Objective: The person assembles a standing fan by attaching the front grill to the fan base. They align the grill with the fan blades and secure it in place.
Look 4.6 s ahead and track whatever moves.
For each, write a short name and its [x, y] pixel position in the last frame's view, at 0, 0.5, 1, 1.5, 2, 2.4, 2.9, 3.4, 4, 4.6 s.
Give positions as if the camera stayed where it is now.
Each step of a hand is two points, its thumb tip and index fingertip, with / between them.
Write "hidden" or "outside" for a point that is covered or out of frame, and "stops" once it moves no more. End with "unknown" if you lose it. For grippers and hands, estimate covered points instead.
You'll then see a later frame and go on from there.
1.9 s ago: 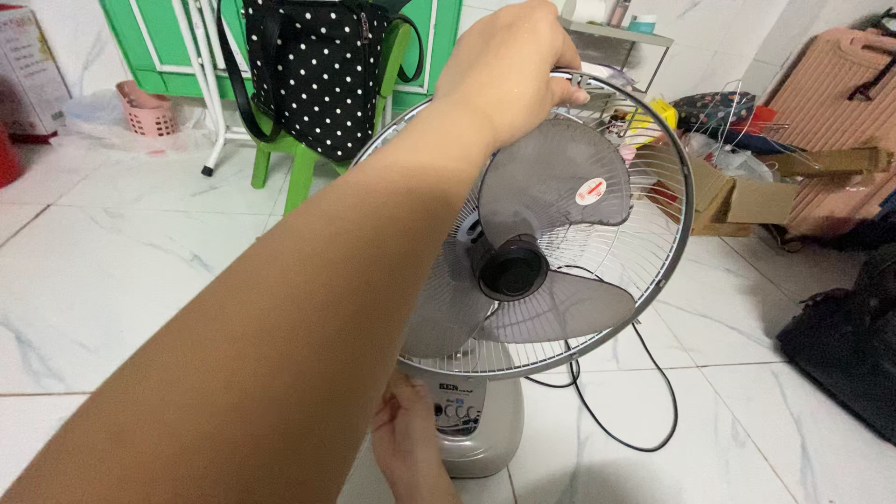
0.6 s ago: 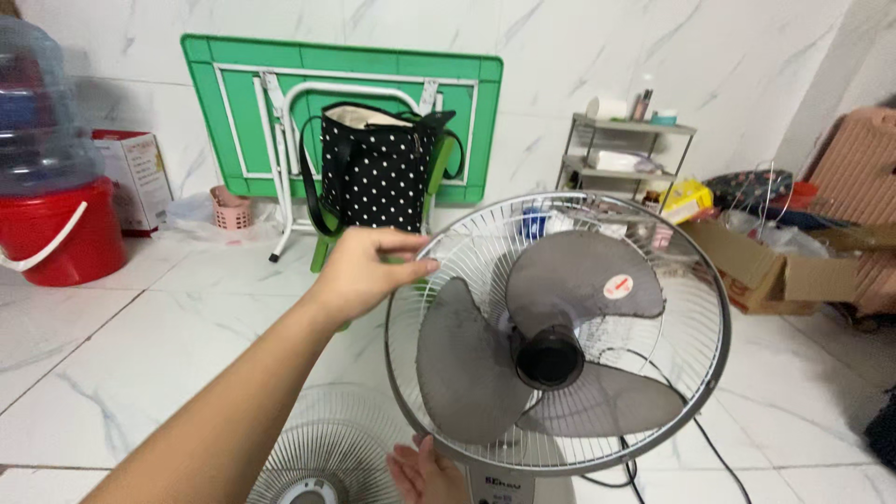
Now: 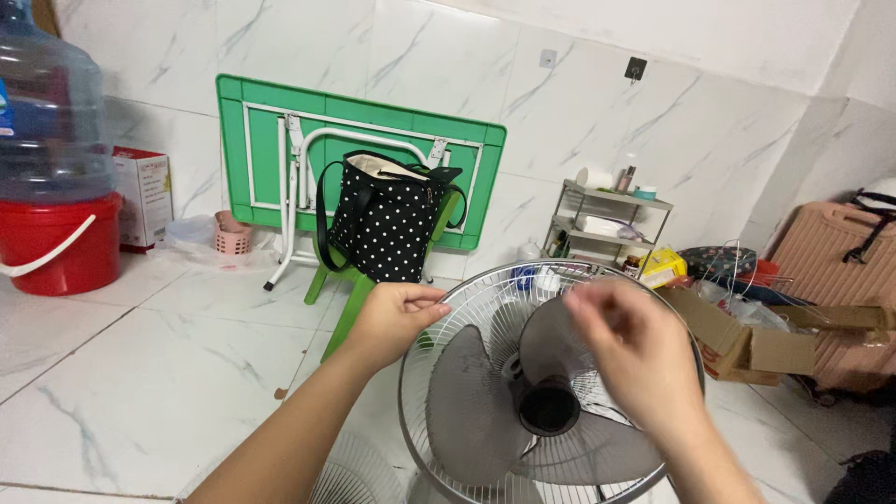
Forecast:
gray plastic fan guard ring: [552, 389] [554, 391] [563, 392] [573, 434] [566, 436] [567, 435] [565, 413] [567, 397] stops
left hand: [446, 310]/[448, 297] [448, 310]/[449, 299] [451, 309]/[453, 295] [442, 313]/[441, 307] [441, 314]/[441, 313] [442, 314]/[438, 313] [446, 318]/[444, 304] [449, 313]/[444, 312] [440, 330]/[441, 307] [412, 375]/[415, 341]
right hand: [574, 312]/[571, 305] [487, 286]/[489, 270] [489, 285]/[494, 277] stops

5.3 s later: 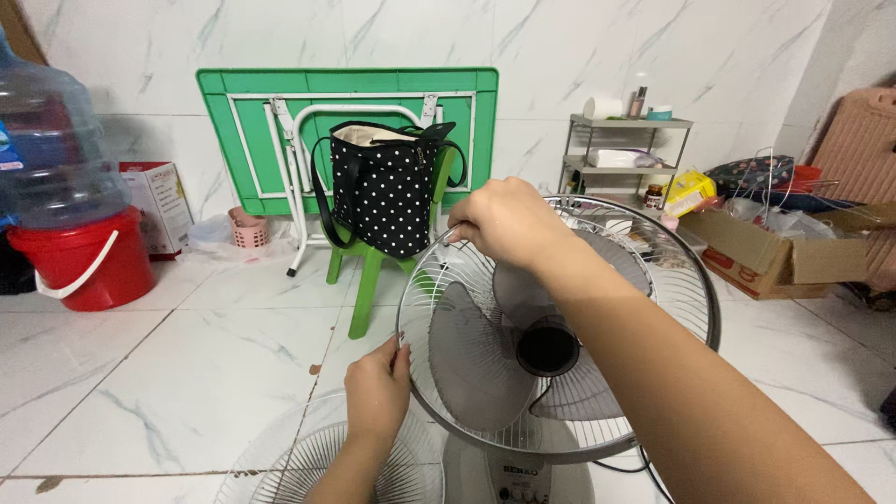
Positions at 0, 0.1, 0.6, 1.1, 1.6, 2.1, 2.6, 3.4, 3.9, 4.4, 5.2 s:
gray plastic fan guard ring: [557, 329] [559, 330] [559, 330] [556, 328] [553, 329] [550, 326] [552, 327] [545, 322] [544, 312] stops
left hand: [405, 348]/[401, 340] [406, 348]/[404, 342] [406, 345]/[405, 348] [410, 359]/[406, 364] [418, 380]/[420, 384] [431, 404]/[436, 424] [434, 405]/[439, 414] [440, 411]/[441, 418] [439, 411]/[441, 425] stops
right hand: [452, 236]/[458, 228] [452, 237]/[458, 228] [452, 237]/[454, 230] [453, 237]/[453, 230] [455, 238]/[454, 232] [453, 237]/[453, 230] [451, 241]/[452, 231] [462, 249]/[457, 207] [552, 451]/[543, 462] [556, 445]/[543, 451] [549, 442]/[544, 452]

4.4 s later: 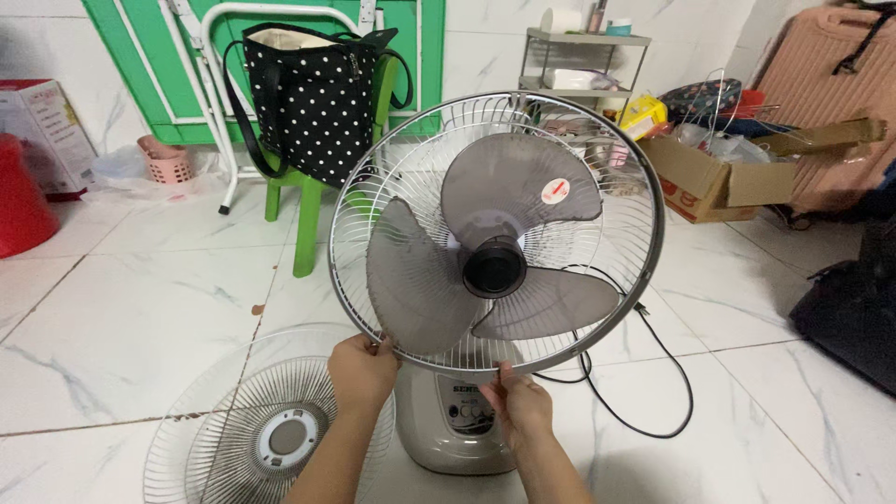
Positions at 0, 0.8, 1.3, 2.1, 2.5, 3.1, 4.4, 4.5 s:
gray plastic fan guard ring: [496, 235] [499, 233] [498, 230] [489, 235] [479, 236] [476, 235] [478, 242] [477, 243]
left hand: [389, 339]/[389, 352] [391, 342]/[386, 352] [390, 342]/[386, 351] [471, 365]/[474, 377] [462, 363]/[462, 370] stops
right hand: [507, 364]/[495, 370] [501, 361]/[496, 371] [492, 364]/[496, 364] [498, 363]/[500, 377] [594, 343]/[578, 337] [594, 338]/[584, 326] [648, 276]/[635, 267] [647, 275]/[634, 267]

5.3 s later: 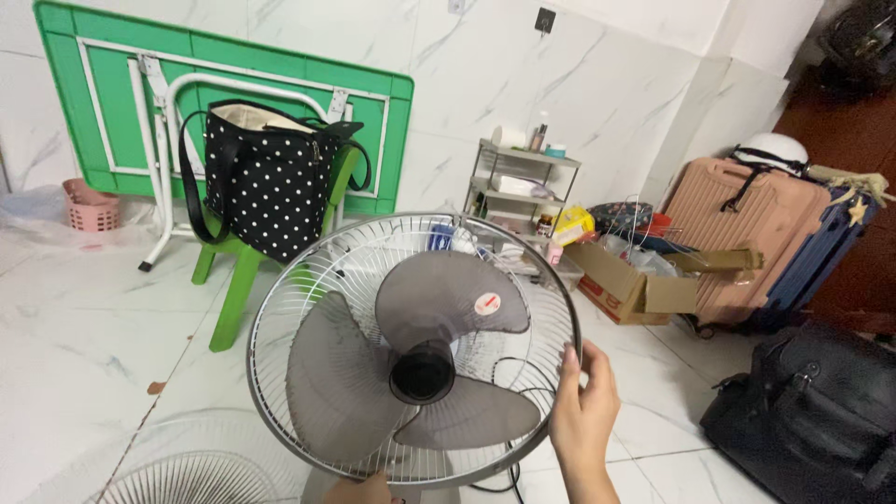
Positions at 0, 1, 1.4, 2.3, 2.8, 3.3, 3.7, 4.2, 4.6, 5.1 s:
gray plastic fan guard ring: [414, 350] [413, 353] [412, 353] [415, 347] [420, 336] stops
left hand: [388, 470]/[375, 475] [387, 467]/[378, 479] [385, 468]/[378, 483] [380, 475]/[380, 497] [380, 474]/[380, 486] [381, 474]/[380, 481] [383, 470]/[381, 480] [380, 470]/[379, 481] [377, 473]/[377, 480] [384, 470]/[386, 478]
right hand: [571, 353]/[578, 344] [569, 309]/[560, 295] [566, 314]/[562, 293] [575, 374]/[564, 351] [571, 375]/[563, 344] [565, 391]/[565, 343] [568, 389]/[569, 351] [573, 387]/[567, 363] [570, 384]/[568, 362] [563, 401]/[559, 384]

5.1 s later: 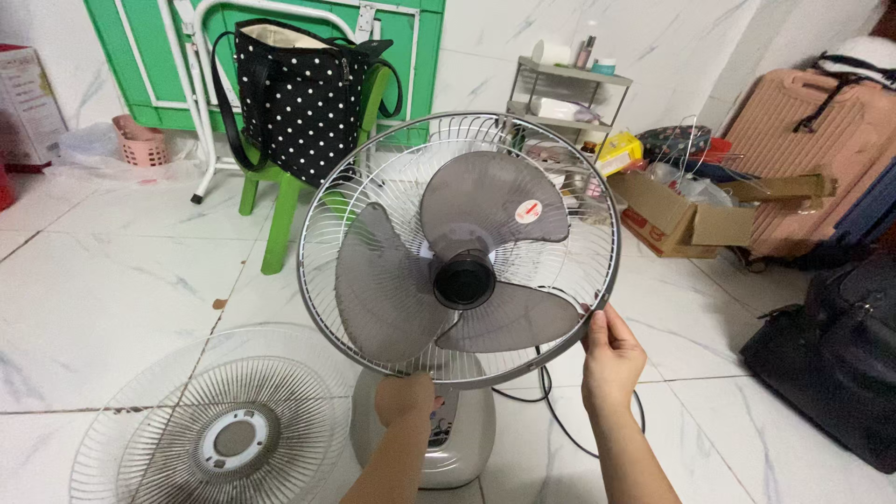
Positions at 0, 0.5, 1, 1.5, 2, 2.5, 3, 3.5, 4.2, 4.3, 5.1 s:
gray plastic fan guard ring: [459, 252] [463, 252] [463, 252] [471, 254] [481, 252] [468, 251] [468, 253] [470, 250] stops
left hand: [423, 377]/[425, 385] [424, 380]/[422, 386] [422, 383]/[424, 389] [421, 382]/[422, 389] [421, 384]/[423, 385] [422, 380]/[423, 386] [425, 376]/[423, 381] [421, 377]/[435, 372] [416, 383]/[433, 376] [424, 387]/[435, 378] [486, 386]/[479, 373]
right hand: [598, 317]/[594, 302] [570, 346]/[550, 348] [548, 357]/[539, 349] [545, 364]/[539, 354] [548, 360]/[542, 360] [532, 363]/[532, 359] [535, 364]/[537, 360] [551, 361]/[540, 366] [543, 360]/[538, 358] stops

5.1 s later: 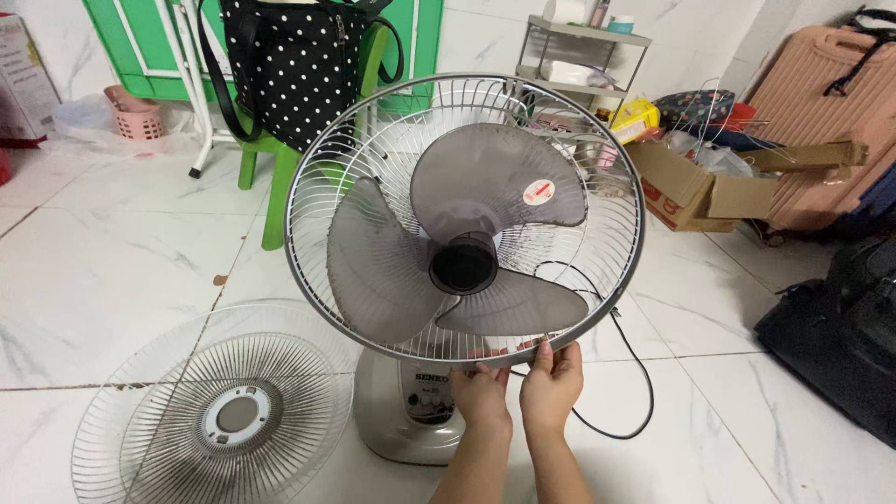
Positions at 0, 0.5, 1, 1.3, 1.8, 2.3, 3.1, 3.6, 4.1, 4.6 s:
right hand: [546, 342]/[541, 339] [547, 340]/[535, 348] [541, 347]/[536, 334] [541, 348]/[537, 333] [543, 352]/[539, 338] [561, 352]/[541, 350] [549, 352]/[540, 353] [531, 352]/[534, 360] [528, 353]/[537, 364] [611, 294]/[620, 289]

